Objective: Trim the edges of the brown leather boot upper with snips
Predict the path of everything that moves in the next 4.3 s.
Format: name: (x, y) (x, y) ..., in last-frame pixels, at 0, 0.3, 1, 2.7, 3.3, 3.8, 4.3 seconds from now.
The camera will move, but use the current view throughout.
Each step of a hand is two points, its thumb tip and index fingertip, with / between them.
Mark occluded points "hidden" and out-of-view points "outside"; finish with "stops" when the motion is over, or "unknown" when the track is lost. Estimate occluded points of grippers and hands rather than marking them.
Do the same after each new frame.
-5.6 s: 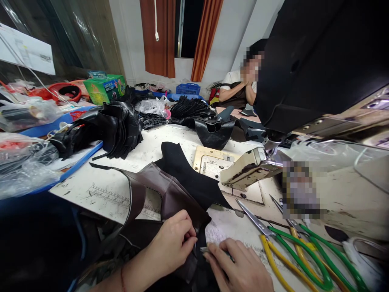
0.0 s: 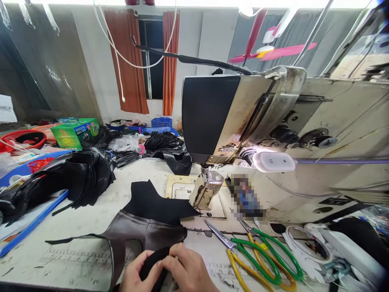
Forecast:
small thread snips: hidden hidden (194, 262) hidden hidden (190, 256) (174, 258)
right hand: (170, 271)/(163, 267) (173, 269)/(164, 254) (187, 262)/(178, 257) (180, 278)/(171, 280) unknown

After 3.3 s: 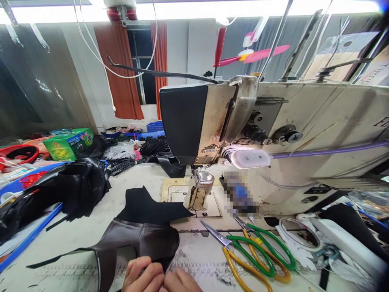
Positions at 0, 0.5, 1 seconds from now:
small thread snips: hidden (186, 257) (170, 261)

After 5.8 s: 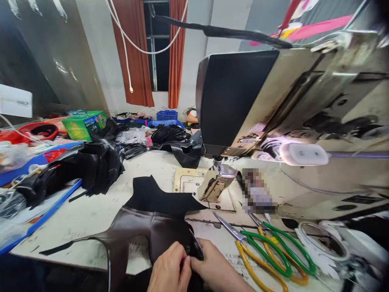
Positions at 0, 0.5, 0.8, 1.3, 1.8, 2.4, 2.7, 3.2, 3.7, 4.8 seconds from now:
brown and black leather boot upper: (153, 224) (156, 222) (157, 225) (155, 223) (155, 223) (158, 224) (158, 224) (158, 223) (160, 225) (193, 254)
small thread snips: (196, 245) (201, 241) (215, 226) (216, 224) (216, 224) (216, 224) (216, 224) (216, 224) (216, 224) hidden
left hand: (183, 255)/(186, 268) (189, 263)/(189, 263) (172, 276)/(179, 255) (178, 274)/(184, 252) (185, 272)/(187, 252) (189, 278)/(193, 257) (193, 280)/(195, 256) outside/(196, 252) outside/(196, 244) (186, 253)/(188, 217)
right hand: (193, 257)/(186, 253) (202, 252)/(198, 240) (214, 233)/(212, 225) (190, 247)/(194, 258) (197, 253)/(195, 257) (202, 260)/(203, 270) (210, 245)/(202, 247) (213, 262)/(198, 262) (227, 276)/(203, 253) unknown

